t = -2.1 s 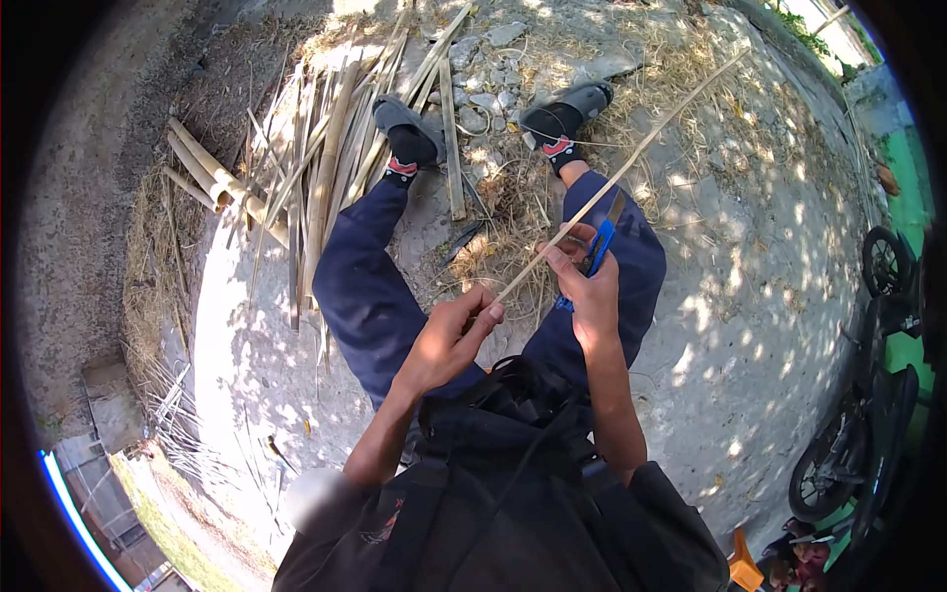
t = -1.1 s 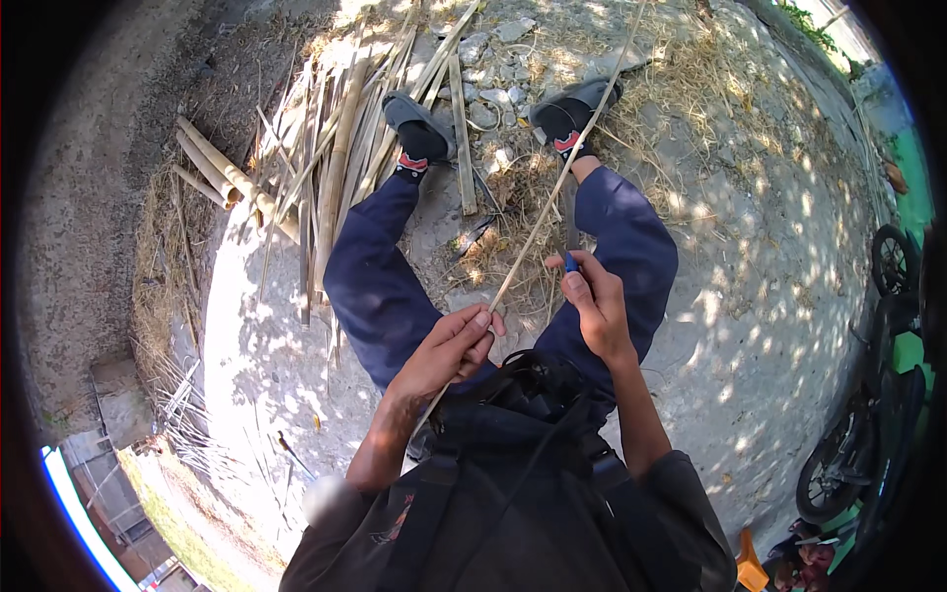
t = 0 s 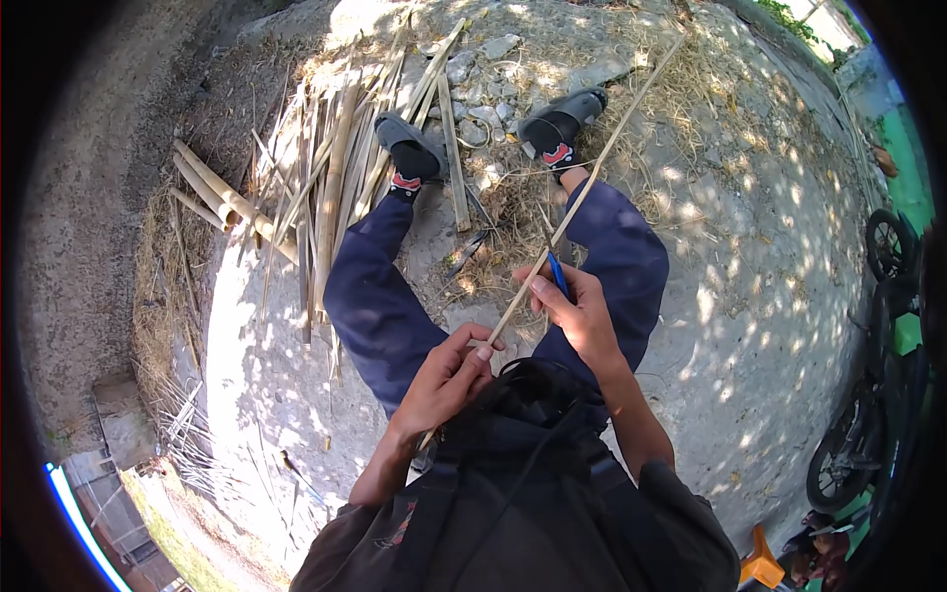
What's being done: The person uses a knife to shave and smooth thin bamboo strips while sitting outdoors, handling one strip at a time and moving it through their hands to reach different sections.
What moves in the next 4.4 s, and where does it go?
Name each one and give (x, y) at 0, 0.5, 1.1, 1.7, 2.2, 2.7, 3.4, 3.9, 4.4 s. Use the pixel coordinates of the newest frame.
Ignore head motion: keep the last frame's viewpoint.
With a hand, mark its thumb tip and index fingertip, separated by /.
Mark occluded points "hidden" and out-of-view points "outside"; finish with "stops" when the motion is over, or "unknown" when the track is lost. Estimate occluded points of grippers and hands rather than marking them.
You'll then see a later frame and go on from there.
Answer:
thin bamboo strip: (562, 226) (582, 196) (576, 175) (582, 215) (564, 222) (543, 220) (566, 212) (556, 226) (548, 230)
blue utility knife: (555, 265) (595, 244) (573, 264) (531, 319) (564, 267) (570, 265) (551, 269) (519, 304) (517, 303)
left hand: (490, 345)/(500, 349) (464, 353)/(464, 343) (504, 308)/(516, 318) (483, 336)/(483, 368) (466, 358)/(466, 385) (456, 347)/(461, 374) (492, 320)/(492, 316) (491, 322)/(492, 333) (483, 327)/(481, 342)
right hand: (533, 282)/(518, 277) (552, 255)/(550, 245) (536, 275)/(538, 267) (519, 331)/(527, 304) (555, 276)/(565, 264) (558, 278)/(539, 279) (501, 292)/(508, 269) (511, 319)/(523, 295) (511, 314)/(521, 296)

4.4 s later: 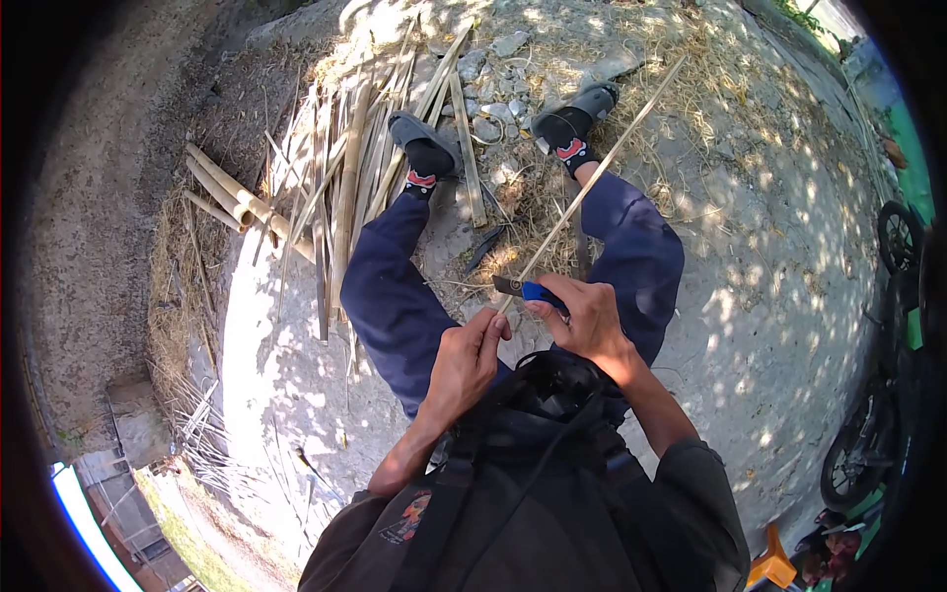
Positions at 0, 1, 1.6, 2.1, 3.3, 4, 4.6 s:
thin bamboo strip: (564, 219) (528, 228) (534, 226) (517, 230) (426, 339) (397, 347) (367, 358)
blue utility knife: (534, 293) (527, 283) (516, 301) (513, 284) (520, 187) (564, 184) (597, 229)
left hand: (501, 316)/(499, 332) (471, 325)/(471, 336) (485, 317)/(488, 337) (480, 318)/(476, 330) (410, 381)/(402, 388) (378, 382)/(378, 394) (359, 362)/(356, 359)
right hand: (529, 303)/(539, 285) (530, 294)/(533, 277) (515, 315)/(523, 295) (510, 296)/(521, 278) (511, 186)/(523, 186) (558, 184)/(557, 196) (588, 231)/(584, 228)

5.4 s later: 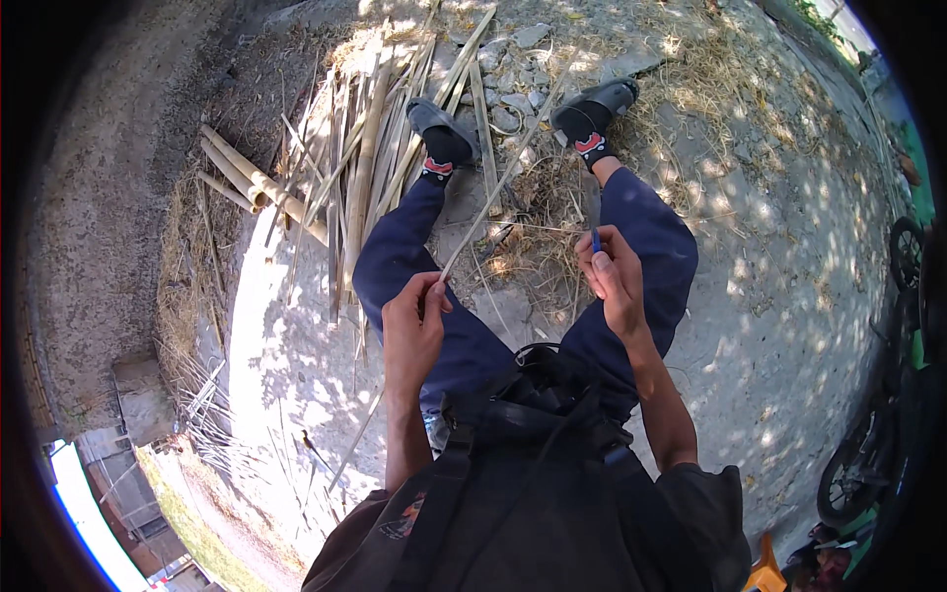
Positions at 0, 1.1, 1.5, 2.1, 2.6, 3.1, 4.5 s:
thin bamboo strip: (450, 266) (481, 234) (485, 220) (514, 224) (510, 243) (500, 245) (489, 259)
blue utility knife: (596, 243) (599, 232) (529, 342) (541, 262) (534, 257) (523, 254) (518, 253)
left hand: (439, 284)/(443, 280) (469, 260)/(471, 263) (473, 246)/(476, 251) (488, 268)/(492, 271) (485, 290)/(488, 293) (476, 293)/(475, 298) (474, 293)/(466, 300)
right hand: (591, 252)/(577, 247) (589, 248)/(592, 233) (524, 342)/(522, 316) (540, 276)/(545, 254) (530, 271)/(540, 250) (519, 265)/(528, 245) (513, 265)/(522, 244)

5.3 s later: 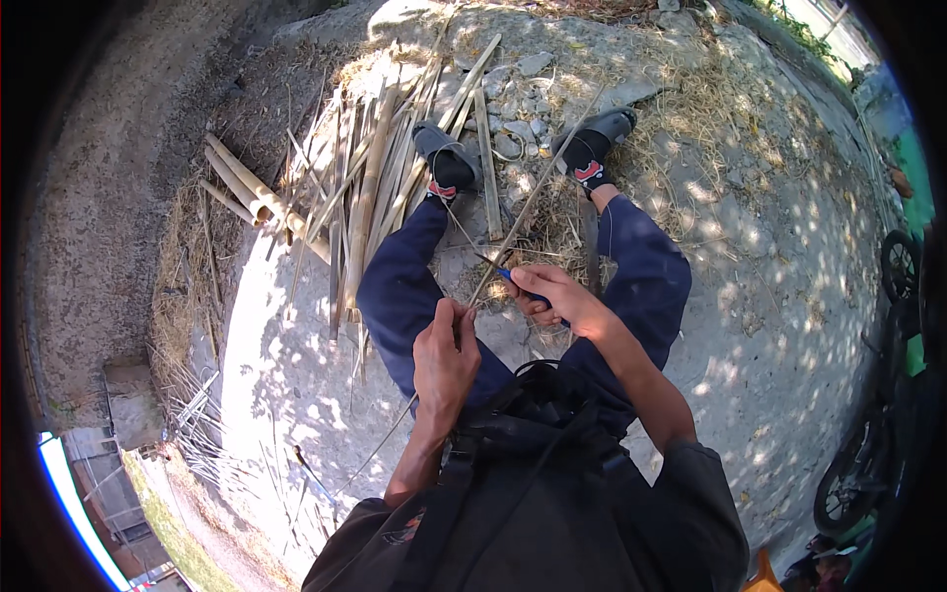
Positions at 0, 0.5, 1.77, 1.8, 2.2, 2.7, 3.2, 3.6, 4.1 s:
thin bamboo strip: (482, 284) (493, 291) (452, 301) (452, 305) (516, 270) (523, 270) (497, 271) (523, 270) (513, 274)
blue utility knife: (513, 278) (521, 283) (551, 261) (546, 268) (525, 302) (533, 295) (565, 265) (528, 300) (529, 287)
left hand: (470, 312)/(461, 317) (479, 316)/(471, 322) (436, 321)/(430, 327) (440, 321)/(434, 326) (474, 324)/(475, 325) (492, 328)/(500, 335) (470, 327)/(475, 333) (486, 333)/(490, 338) (481, 329)/(484, 336)
right hand: (516, 278)/(513, 297) (516, 295)/(529, 280) (552, 265)/(559, 253) (544, 276)/(551, 263) (522, 318)/(528, 291) (531, 309)/(538, 288) (564, 276)/(569, 265) (528, 317)/(534, 292) (527, 301)/(536, 282)

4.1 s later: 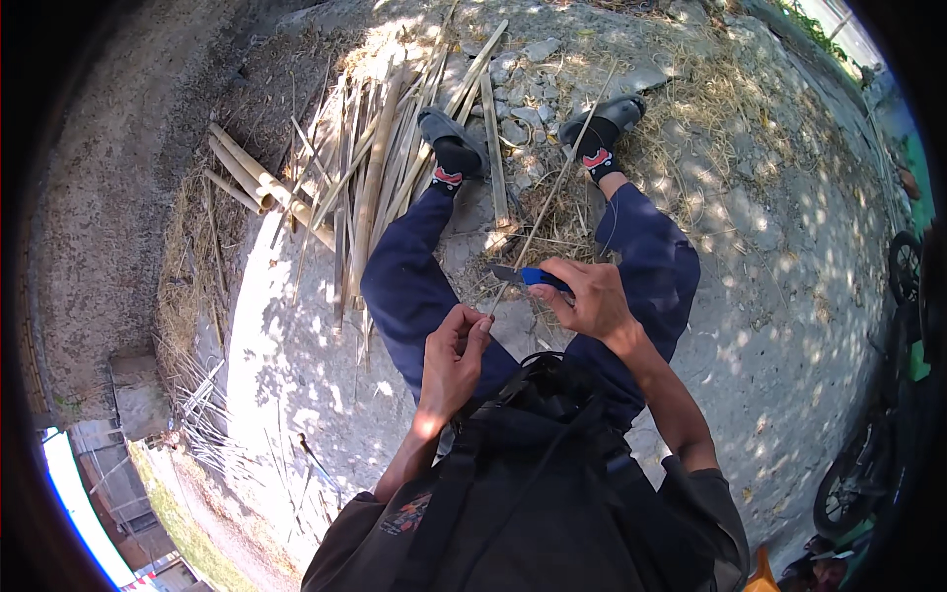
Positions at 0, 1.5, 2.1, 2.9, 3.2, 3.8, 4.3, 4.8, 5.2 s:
thin bamboo strip: (518, 263) (433, 337) (400, 344) (501, 277) (507, 274) (493, 277) (479, 311) (445, 338) (406, 344)
blue utility knife: (534, 277) (586, 161) (579, 222) (516, 287) (518, 289) (511, 281) (574, 214) (631, 174) (643, 193)
left hand: (485, 319)/(488, 326) (394, 383)/(396, 391) (373, 371)/(374, 377) (475, 314)/(481, 323) (487, 314)/(493, 319) (476, 309)/(481, 311) (462, 340)/(467, 343) (408, 384)/(415, 389) (378, 377)/(387, 386)
right hand: (532, 291)/(542, 271) (586, 159)/(592, 166) (578, 216)/(571, 236) (514, 301)/(519, 286) (516, 302)/(519, 284) (513, 297)/(517, 276) (572, 221)/(579, 215) (626, 171)/(632, 169) (641, 164)/(625, 183)

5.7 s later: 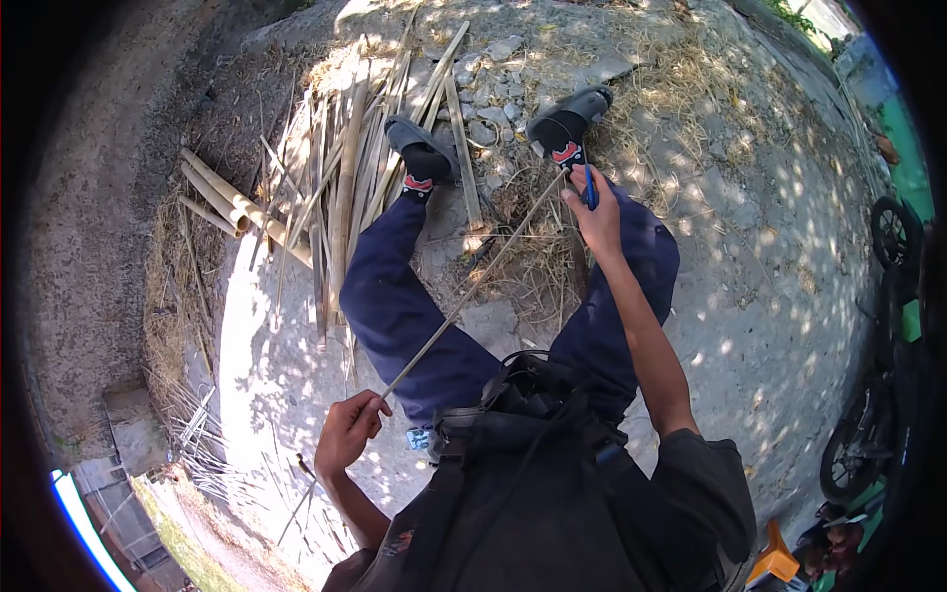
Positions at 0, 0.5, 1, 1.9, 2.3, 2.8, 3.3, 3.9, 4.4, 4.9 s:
thin bamboo strip: (420, 355) (414, 350) (408, 349) (438, 303) (440, 330) (413, 340) (340, 364) (370, 391) (383, 391) (393, 391)
blue utility knife: (589, 188) (592, 181) (595, 177) (579, 187) (579, 202) (579, 245) (772, 277) (640, 356) (623, 336) (651, 361)
left hand: (376, 400)/(386, 415) (355, 405)/(364, 422) (342, 410)/(348, 426) (456, 335)/(419, 276) (524, 261)/(518, 260) (487, 298)/(472, 312) (343, 331)/(353, 342) (381, 350)/(390, 363) (401, 362)/(402, 360) (401, 347)/(406, 359)
right hand: (565, 190)/(577, 170) (570, 188)/(567, 188) (574, 185)/(575, 180) (558, 205)/(560, 199) (553, 216)/(558, 210) (556, 257)/(570, 249) (780, 258)/(770, 249) (644, 338)/(637, 334) (611, 335)/(606, 342) (646, 356)/(632, 358)

